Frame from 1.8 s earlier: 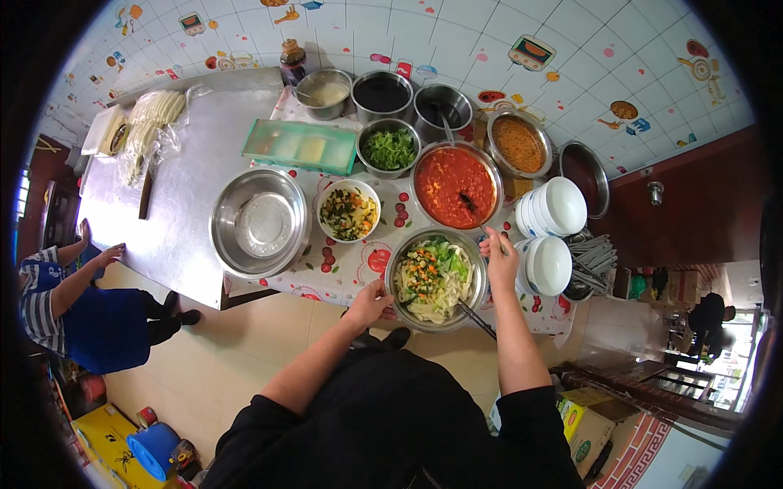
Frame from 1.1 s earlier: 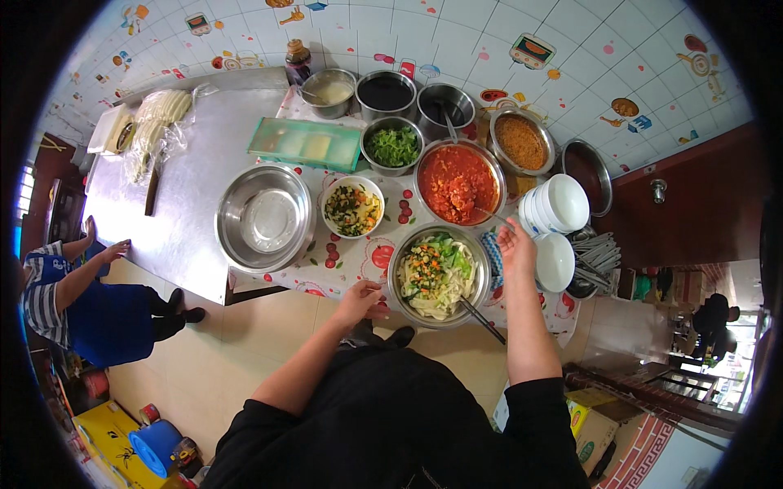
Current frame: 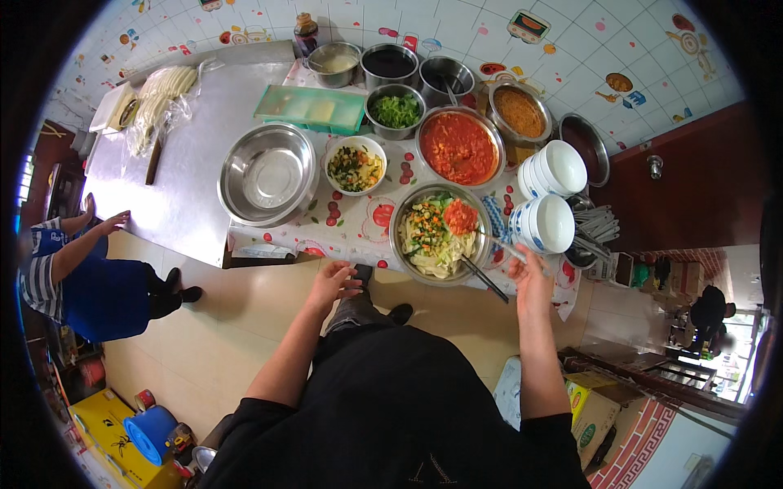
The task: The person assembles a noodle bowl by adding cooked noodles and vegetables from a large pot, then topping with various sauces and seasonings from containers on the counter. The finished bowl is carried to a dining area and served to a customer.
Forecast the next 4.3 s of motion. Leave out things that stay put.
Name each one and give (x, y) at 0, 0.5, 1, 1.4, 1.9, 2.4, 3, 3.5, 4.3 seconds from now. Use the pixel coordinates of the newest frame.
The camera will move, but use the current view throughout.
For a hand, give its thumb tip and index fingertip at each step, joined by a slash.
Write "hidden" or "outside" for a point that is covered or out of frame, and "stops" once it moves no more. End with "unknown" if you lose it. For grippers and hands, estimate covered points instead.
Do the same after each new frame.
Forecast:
steel bowl of noodles: (440, 233) (440, 233) (440, 233) (440, 233) (440, 233) (440, 233) (439, 234) (435, 240) (468, 182)
steel sauce ladle: (482, 232) (463, 261) (451, 274) (454, 264) (463, 253) (474, 246) (466, 248) (480, 227) (603, 170)
left hand: (348, 268)/(350, 265) (345, 277)/(347, 275) (344, 279)/(346, 277) (346, 278)/(348, 276) (352, 281)/(356, 280) (407, 273)/(407, 284) (410, 271)/(406, 290) (404, 280)/(399, 292) (427, 243)/(425, 255)
right hand: (532, 251)/(520, 246) (486, 293)/(484, 282) (462, 319)/(461, 306) (468, 316)/(468, 304) (477, 304)/(477, 292) (489, 290)/(489, 278) (494, 283)/(492, 268) (537, 251)/(520, 245) (604, 183)/(602, 181)

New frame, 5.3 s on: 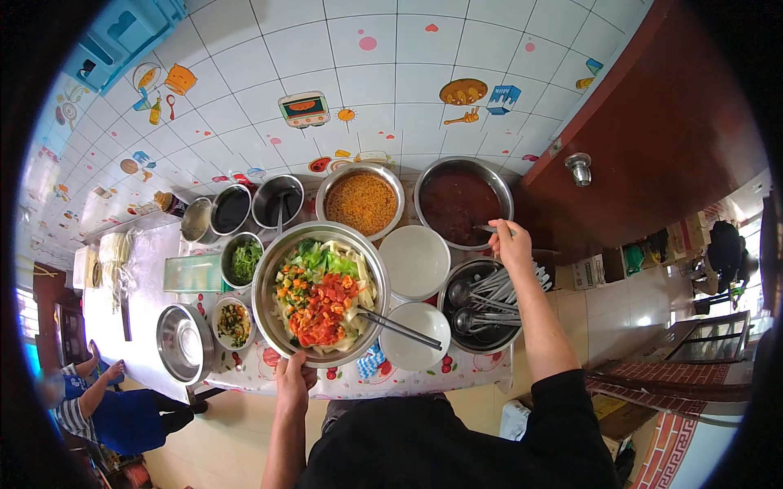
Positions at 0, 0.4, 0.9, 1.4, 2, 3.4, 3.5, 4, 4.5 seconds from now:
steel bowl of noodles: (321, 293) (337, 276) (366, 244) (385, 219) (398, 203) (391, 222) (388, 221) (386, 217) (372, 221)
steel sauce ladle: (478, 227) (469, 222) (475, 211) (503, 183) (509, 187) (477, 201) (477, 206) (484, 205) (446, 192)
left hand: (300, 352)/(299, 367) (309, 342)/(306, 357) (327, 317)/(332, 330) (350, 284)/(353, 300) (373, 264)/(378, 280) (349, 293)/(354, 307) (348, 295)/(351, 309) (352, 289)/(358, 304) (355, 285)/(362, 303)
right hand: (498, 221)/(489, 225) (495, 215)/(484, 220) (513, 209)/(502, 211) (551, 180)/(540, 183) (562, 184)/(548, 187) (510, 202)/(499, 204) (506, 206)/(495, 208) (525, 201)/(515, 203) (517, 205)/(500, 205)

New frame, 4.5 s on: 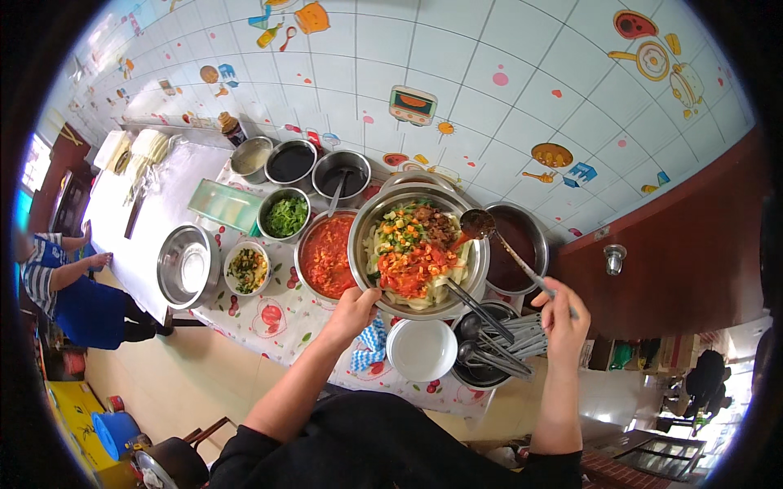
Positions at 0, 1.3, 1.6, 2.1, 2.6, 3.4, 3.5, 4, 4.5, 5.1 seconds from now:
steel bowl of noodles: (418, 251) (309, 283) (306, 279) (304, 277) (309, 279) (325, 263) (329, 261) (349, 265) (343, 271) (313, 285)
steel chili ladle: hidden (393, 218) (388, 217) (398, 216) (404, 218) (434, 221) (428, 215) (317, 266) (328, 260) (394, 210)
left hand: (377, 290)/(376, 309) (282, 331)/(286, 340) (281, 326)/(283, 342) (276, 321)/(279, 335) (278, 321)/(279, 335) (297, 305)/(300, 325) (301, 301)/(304, 322) (318, 304)/(325, 315) (313, 311)/(317, 327) (287, 329)/(289, 344)
right hand: (563, 292)/(548, 282) (404, 235)/(406, 229) (401, 231)/(402, 226) (422, 224)/(421, 223) (443, 223)/(435, 222) (487, 227)/(477, 227) (494, 221)/(482, 219) (397, 293)/(388, 282) (422, 273)/(409, 270) (441, 232)/(434, 222)

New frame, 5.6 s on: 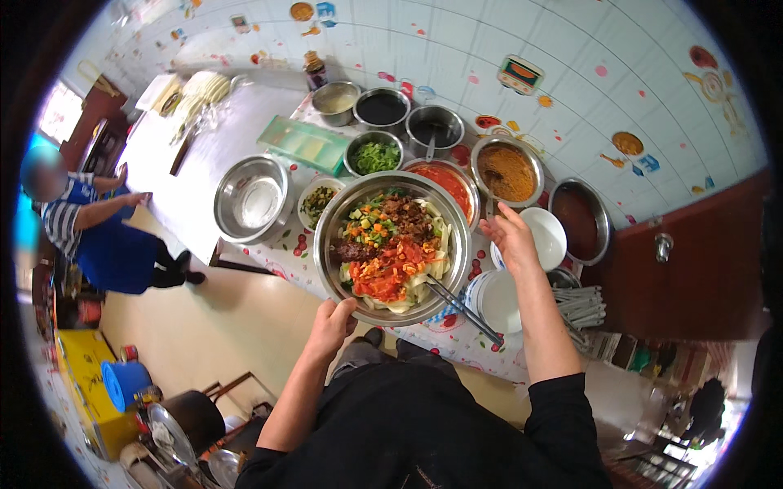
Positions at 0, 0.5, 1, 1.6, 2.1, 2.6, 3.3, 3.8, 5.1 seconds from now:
steel bowl of noodles: (391, 248) (463, 310) (590, 415) (645, 446) (672, 440) (692, 427) (695, 432) (696, 442) outside
left hand: (353, 302)/(353, 314) (384, 324)/(372, 341) (532, 403)/(522, 410) (632, 425)/(624, 427) (680, 415)/(677, 415) (696, 408)/(694, 408) (700, 417)/(697, 417) (701, 429)/(699, 430) outside
right hand: (498, 217)/(500, 204) (509, 361)/(499, 350) (562, 438)/(559, 432) (614, 464)/(613, 459) (645, 454)/(645, 451) (673, 439)/(672, 439) (681, 441)/(681, 439) (685, 449)/(685, 447) outside

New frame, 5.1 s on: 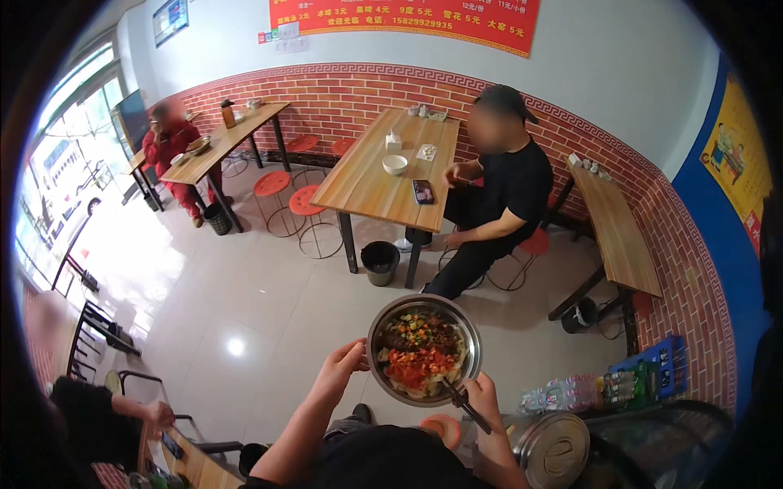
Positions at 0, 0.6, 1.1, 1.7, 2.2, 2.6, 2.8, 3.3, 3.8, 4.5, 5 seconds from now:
steel bowl of noodles: (423, 350) (449, 205) (452, 171) (437, 168) (435, 167) (435, 168) (435, 168) hidden hidden hidden hidden
left hand: (356, 346)/(366, 343) (388, 224)/(391, 230) (386, 208)/(385, 218) (368, 203)/(368, 213) (365, 213)/(363, 224) (373, 250)/(375, 256) (368, 266)/(372, 272) (350, 450)/(358, 439) outside unknown
right hand: (467, 377)/(461, 378) (481, 250)/(479, 254) (476, 208)/(473, 210) (455, 199)/(453, 200) (456, 190)/(451, 195) (431, 214)/(427, 217) (395, 244)/(395, 246) (327, 410)/(334, 417) outside unknown

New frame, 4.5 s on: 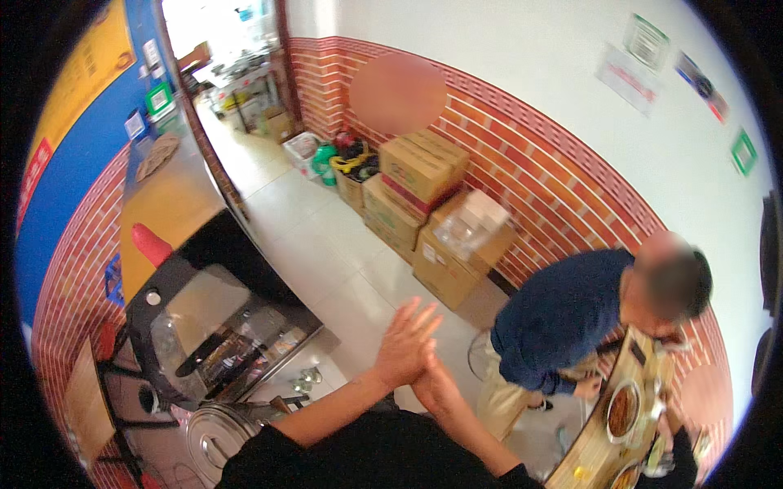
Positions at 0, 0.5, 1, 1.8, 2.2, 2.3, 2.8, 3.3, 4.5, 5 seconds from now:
left hand: (431, 339)/(438, 323) (369, 178)/(369, 173) (299, 149)/(307, 147) (255, 124)/(253, 128) (241, 120)/(244, 121) (237, 117)/(239, 118) (213, 107)/(216, 108) (202, 102)/(205, 102) (180, 101)/(181, 101) (187, 91)/(187, 92)
right hand: (432, 352)/(409, 338) (378, 199)/(371, 199) (309, 129)/(306, 132) (266, 107)/(261, 114) (265, 94)/(264, 96) (261, 93)/(263, 95) (235, 89)/(239, 86) (222, 91)/(223, 92) (226, 80)/(229, 78) (230, 83)/(234, 80)

